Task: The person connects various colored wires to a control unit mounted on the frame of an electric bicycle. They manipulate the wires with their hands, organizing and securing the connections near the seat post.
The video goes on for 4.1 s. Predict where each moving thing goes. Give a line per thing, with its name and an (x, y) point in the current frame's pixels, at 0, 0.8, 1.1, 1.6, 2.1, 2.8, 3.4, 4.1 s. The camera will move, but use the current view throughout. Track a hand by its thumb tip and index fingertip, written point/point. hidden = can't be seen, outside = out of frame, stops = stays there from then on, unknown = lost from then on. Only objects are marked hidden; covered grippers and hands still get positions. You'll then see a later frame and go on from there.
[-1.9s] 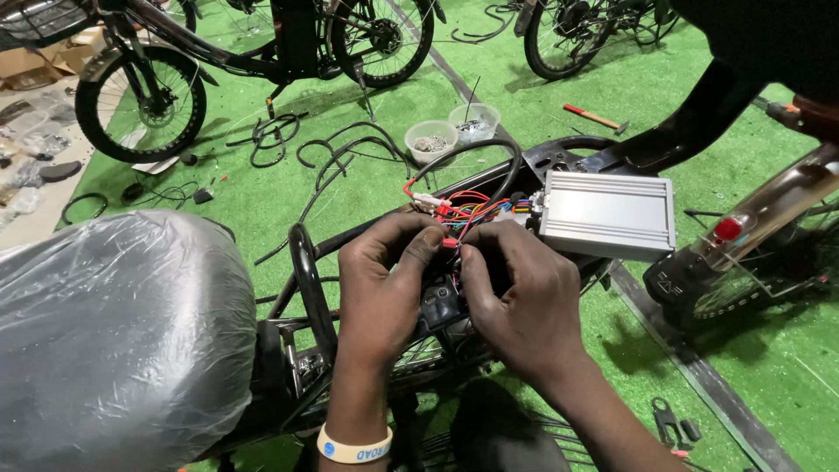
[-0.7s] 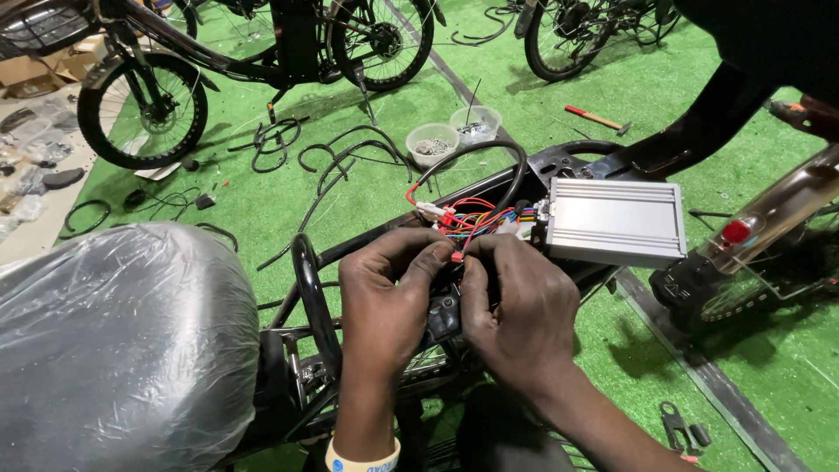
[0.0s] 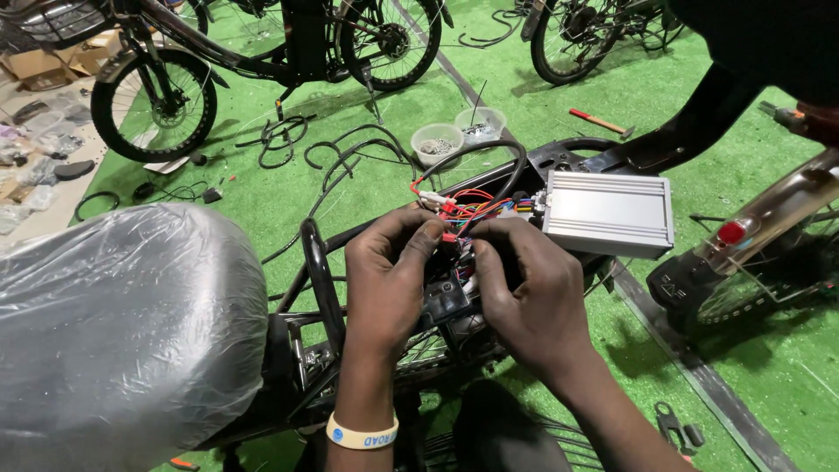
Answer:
colored wires with small red connector: (451, 237) (450, 229) (469, 216) (453, 233) (457, 240) stops
left hand: (440, 223)/(445, 224) (440, 217)/(440, 213) (461, 209)/(458, 202) (444, 223)/(449, 216) (449, 233)/(452, 227) (450, 230)/(451, 226) (441, 223)/(447, 223) (441, 229)/(449, 228)
right hand: (480, 238)/(467, 234) (463, 244)/(462, 235) (480, 227)/(484, 215) (475, 237)/(468, 236) (472, 248)/(470, 250) (474, 245)/(470, 246) (472, 244)/(467, 239) (475, 244)/(473, 243)

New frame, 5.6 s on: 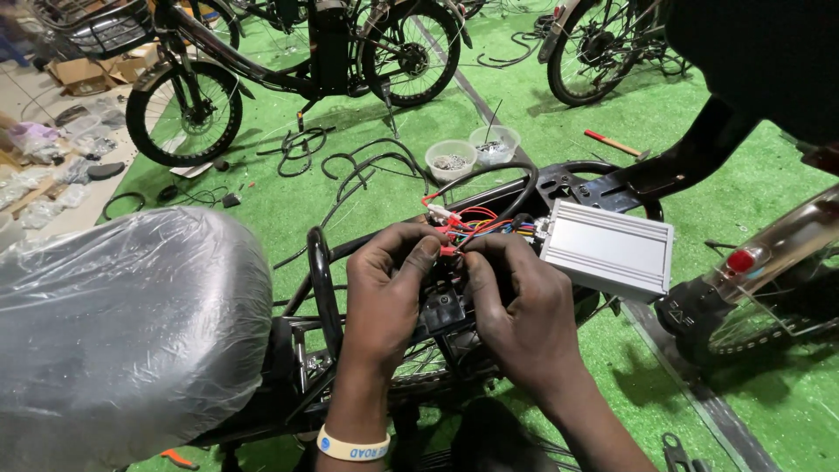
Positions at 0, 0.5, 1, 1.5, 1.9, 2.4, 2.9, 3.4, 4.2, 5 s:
right hand: (475, 252)/(465, 248) (479, 265)/(467, 245) (463, 258)/(462, 237) (465, 262)/(473, 224) (466, 266)/(468, 244) (471, 263)/(475, 249) (470, 264)/(478, 253) (470, 266)/(477, 258) (471, 261)/(481, 252) (476, 259)/(487, 255)

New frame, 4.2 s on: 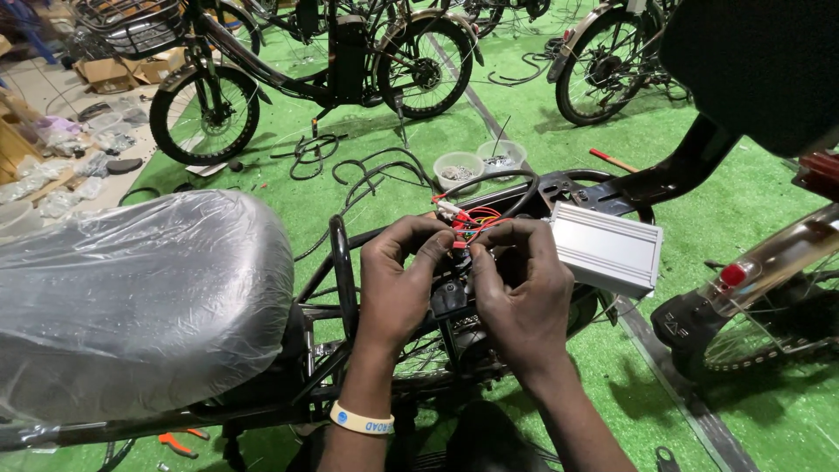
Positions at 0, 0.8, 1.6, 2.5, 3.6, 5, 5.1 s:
left hand: (450, 233)/(453, 232) (440, 228)/(446, 228) (444, 230)/(452, 230) (449, 222)/(449, 212) (448, 228)/(456, 221) (446, 230)/(449, 223) (444, 230)/(449, 222)
right hand: (477, 243)/(487, 234) (482, 241)/(492, 238) (486, 243)/(501, 247) (485, 259)/(475, 246) (486, 242)/(484, 226) (480, 251)/(468, 225) (481, 250)/(466, 222)

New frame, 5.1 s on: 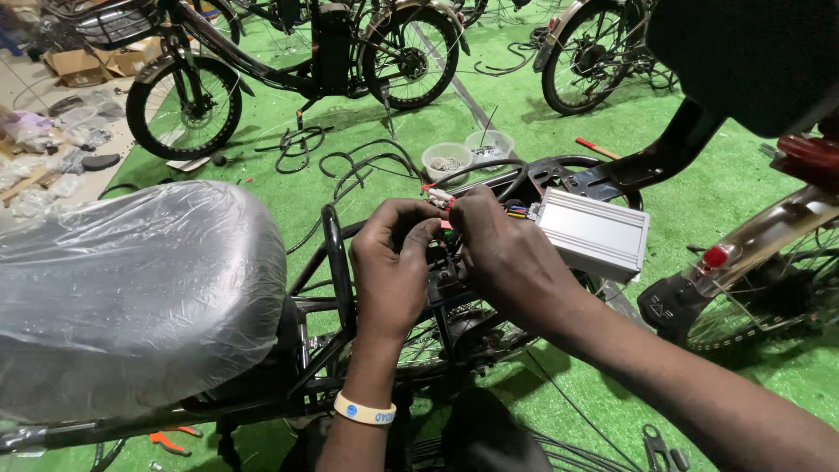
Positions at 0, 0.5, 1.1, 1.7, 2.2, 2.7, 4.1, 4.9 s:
right hand: (469, 241)/(454, 213) (465, 238)/(455, 215) (466, 236)/(466, 217) (464, 234)/(465, 223) (461, 251)/(464, 230) (467, 242)/(466, 230) (467, 231)/(468, 229) (476, 232)/(477, 229)

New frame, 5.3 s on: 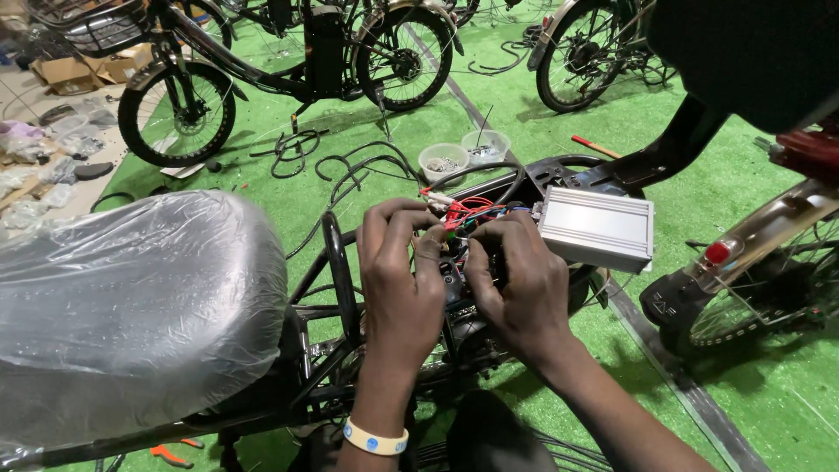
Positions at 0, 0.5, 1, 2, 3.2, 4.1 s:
left hand: (440, 225)/(439, 231) (450, 243)/(448, 250) (451, 248)/(448, 256) (452, 249)/(454, 257) (449, 253)/(453, 251) (441, 238)/(435, 219)
right hand: (478, 242)/(476, 240) (465, 246)/(463, 243) (460, 250)/(460, 250) (462, 254)/(461, 250) (469, 254)/(467, 245) (478, 234)/(481, 231)

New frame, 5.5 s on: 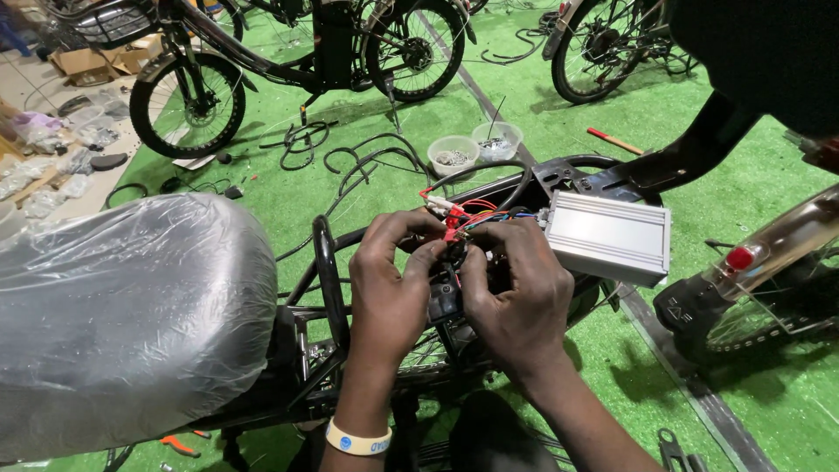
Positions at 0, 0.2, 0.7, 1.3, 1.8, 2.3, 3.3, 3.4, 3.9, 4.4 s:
colored wires with small red connector: (452, 233) (451, 234) (454, 234) (457, 233) (459, 234) (460, 238) (460, 242) stops
left hand: (440, 240)/(443, 227) (441, 241)/(443, 227) (443, 238)/(451, 224) (448, 237)/(456, 223) (449, 239)/(457, 227) (448, 241)/(456, 229) (450, 246)/(458, 233) (448, 247)/(456, 233) (453, 246)/(461, 232) (460, 248)/(463, 235)

